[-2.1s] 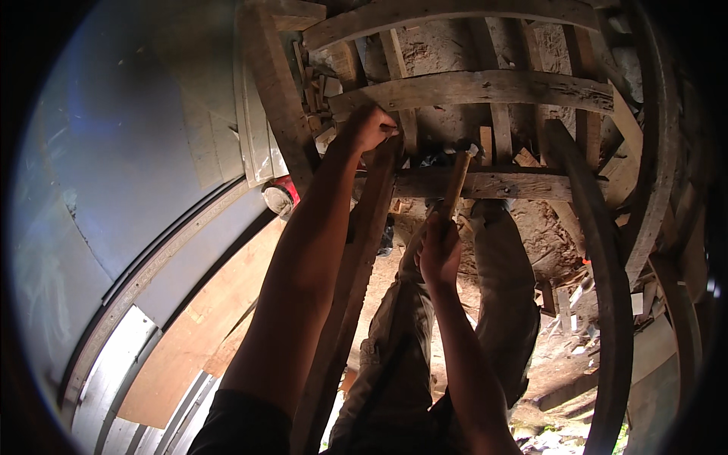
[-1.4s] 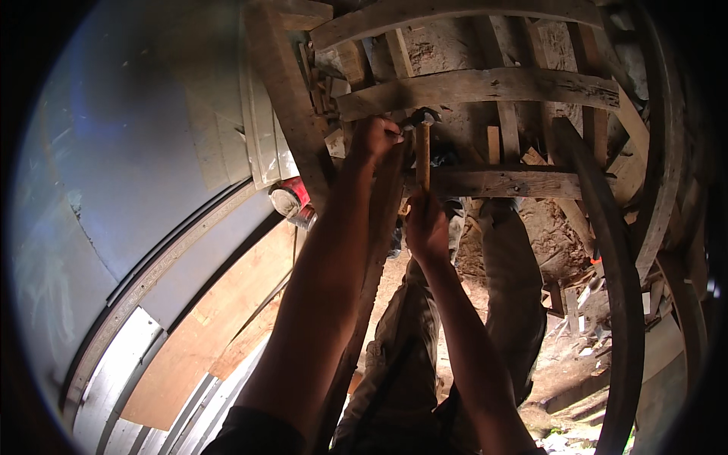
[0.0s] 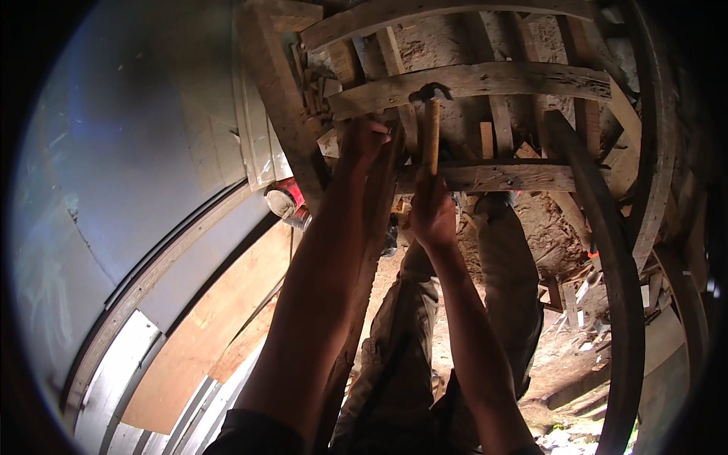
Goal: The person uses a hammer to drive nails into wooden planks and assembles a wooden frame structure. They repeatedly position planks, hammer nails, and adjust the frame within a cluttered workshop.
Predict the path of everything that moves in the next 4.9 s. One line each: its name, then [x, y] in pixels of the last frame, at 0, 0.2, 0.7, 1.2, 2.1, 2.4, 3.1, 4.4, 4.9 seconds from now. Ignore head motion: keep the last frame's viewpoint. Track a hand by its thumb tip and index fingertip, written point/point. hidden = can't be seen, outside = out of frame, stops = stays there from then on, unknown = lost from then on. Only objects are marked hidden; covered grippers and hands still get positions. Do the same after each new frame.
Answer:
claw hammer with wooden handle: [431, 136] [422, 142] [429, 124] [450, 130] [430, 149] [516, 115] [540, 127] [457, 160] [414, 155]
left hand: [385, 136]/[380, 131] [356, 91]/[360, 79] [294, 119]/[280, 95] [292, 96]/[302, 121] [296, 99]/[302, 118] [288, 102]/[301, 122] [296, 109]/[294, 110] [292, 102]/[299, 114] [287, 99]/[305, 120]
right hand: [412, 186]/[417, 184] [417, 179]/[421, 182] [416, 159]/[419, 170] [422, 172]/[412, 185] [410, 187]/[411, 184] [455, 160]/[451, 148] [525, 152]/[488, 157] [423, 195]/[423, 199] [419, 200]/[421, 206]

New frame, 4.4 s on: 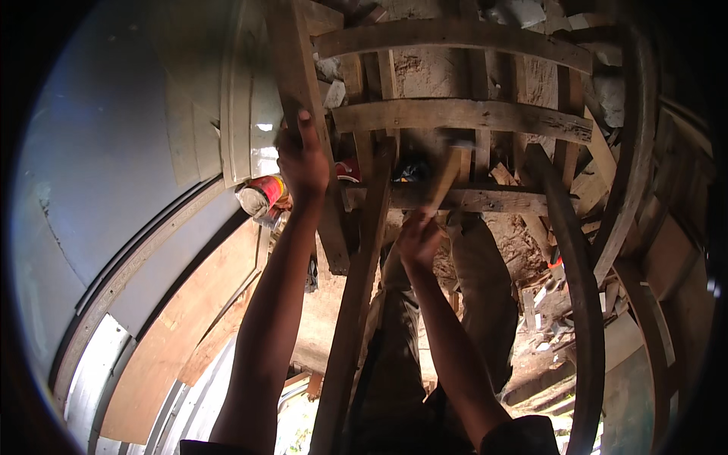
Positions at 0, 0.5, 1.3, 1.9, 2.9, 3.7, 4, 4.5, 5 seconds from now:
claw hammer with wooden handle: [445, 182] [405, 174] [433, 177] [513, 193] [457, 156] [524, 251] [521, 296] [416, 298] [422, 283]
left hand: [306, 114]/[304, 124] [303, 111]/[310, 131] [304, 111]/[306, 125] [309, 111]/[310, 128] [307, 124]/[309, 142] [336, 190]/[308, 175] [362, 370]/[374, 352] [352, 353]/[376, 342] [332, 371]/[373, 368]
right hand: [412, 213]/[410, 216] [407, 216]/[408, 221] [430, 206]/[424, 222] [480, 213]/[456, 206] [437, 202]/[425, 208] [523, 265]/[521, 291] [506, 283]/[495, 290] [425, 295]/[413, 315] [436, 277]/[421, 306]

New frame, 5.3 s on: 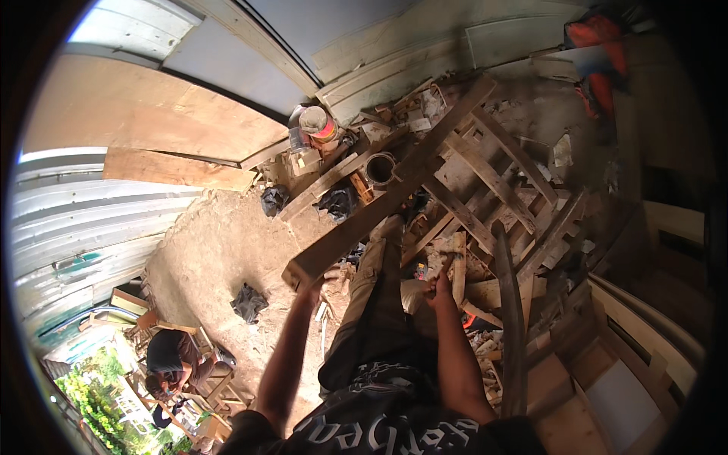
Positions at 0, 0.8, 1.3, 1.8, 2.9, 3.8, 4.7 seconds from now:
claw hammer with wooden handle: [446, 266] [452, 318] [430, 271] [434, 234] [428, 241] [410, 235] [422, 278]
small metal nail: hidden hidden hidden hidden hidden [336, 227] [408, 250]
left hand: [326, 259]/[333, 255] [327, 289]/[328, 292] [340, 262]/[339, 262] [351, 246]/[349, 242] [357, 239]/[355, 240] [336, 231]/[336, 223] [408, 252]/[409, 248]
right hand: [442, 269]/[434, 279] [443, 330]/[440, 341] [424, 283]/[419, 288] [431, 249]/[431, 253] [425, 258]/[432, 255] [410, 248]/[419, 247] [414, 253]/[410, 262]

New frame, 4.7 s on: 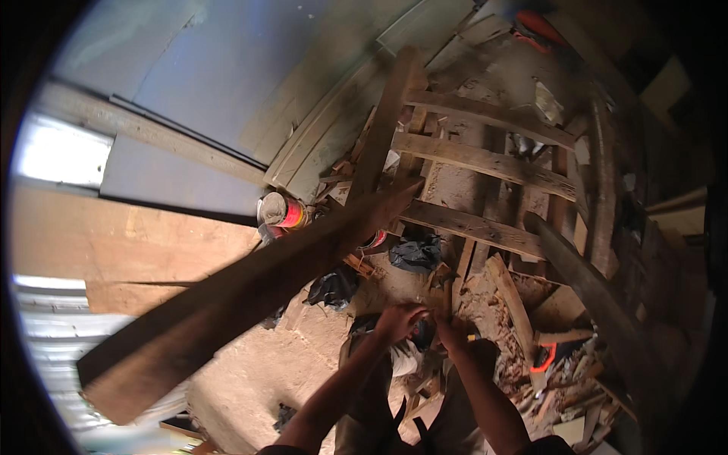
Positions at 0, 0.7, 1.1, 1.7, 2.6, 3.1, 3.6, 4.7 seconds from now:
claw hammer with wooden handle: [464, 339] [470, 302] [453, 289] [440, 237] [421, 219] [419, 220] [407, 223] [408, 225]
small metal nail: [425, 312] [402, 180] [384, 204] stops
left hand: [425, 315]/[426, 309] [399, 187]/[400, 183] [375, 203]/[379, 198] [379, 202]/[382, 197] stops
right hand: [438, 312]/[439, 325] [442, 324]/[445, 340] [429, 310]/[427, 323] [404, 263]/[402, 277] [407, 252]/[407, 266] [404, 256]/[409, 264] [399, 257]/[406, 265] [392, 265]/[409, 256]

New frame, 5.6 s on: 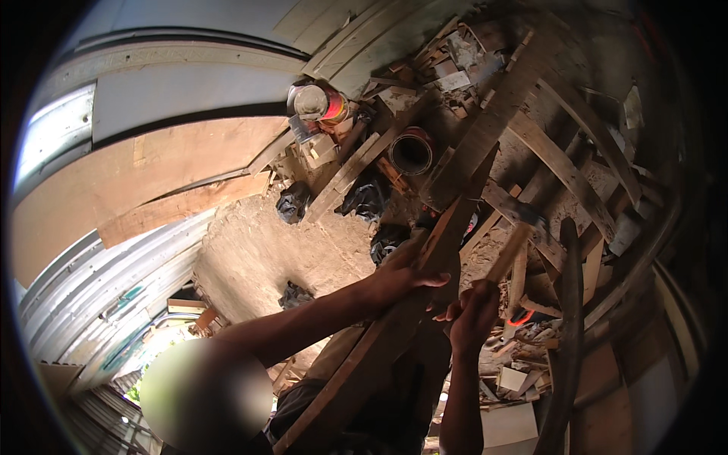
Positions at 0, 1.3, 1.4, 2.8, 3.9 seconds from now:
claw hammer with wooden handle: [507, 254] [525, 258] [541, 260] [498, 255] [554, 240]
left hand: [450, 278]/[439, 252] [443, 282]/[430, 251] [443, 283]/[429, 248] [453, 256]/[447, 198] [453, 254]/[442, 196]
right hand: [488, 283]/[475, 289] [495, 284]/[479, 298] [506, 285]/[487, 298] [475, 284]/[460, 293] [513, 268]/[498, 278]

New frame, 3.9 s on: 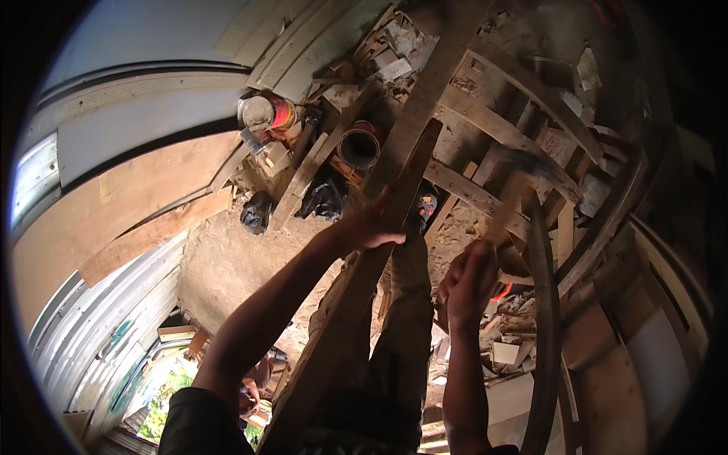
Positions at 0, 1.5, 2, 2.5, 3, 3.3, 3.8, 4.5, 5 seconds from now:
claw hammer with wooden handle: [504, 213] [491, 203] [478, 255] [540, 205] [437, 224] [512, 285] [484, 299] [461, 295] [511, 251]
left hand: [402, 241]/[386, 186] [406, 221]/[406, 230] [360, 240]/[384, 264] [367, 243]/[381, 257] [367, 236]/[380, 251] [365, 236]/[382, 256] [394, 144]/[389, 132] [388, 131]/[388, 126] [414, 189]/[382, 126]
right hand: [464, 247]/[451, 259] [485, 238]/[470, 258] [476, 278]/[454, 285] [502, 237]/[477, 253] [446, 254]/[438, 273] [496, 280]/[477, 283] [464, 286]/[448, 287] [460, 297]/[444, 301] [503, 252]/[490, 255]

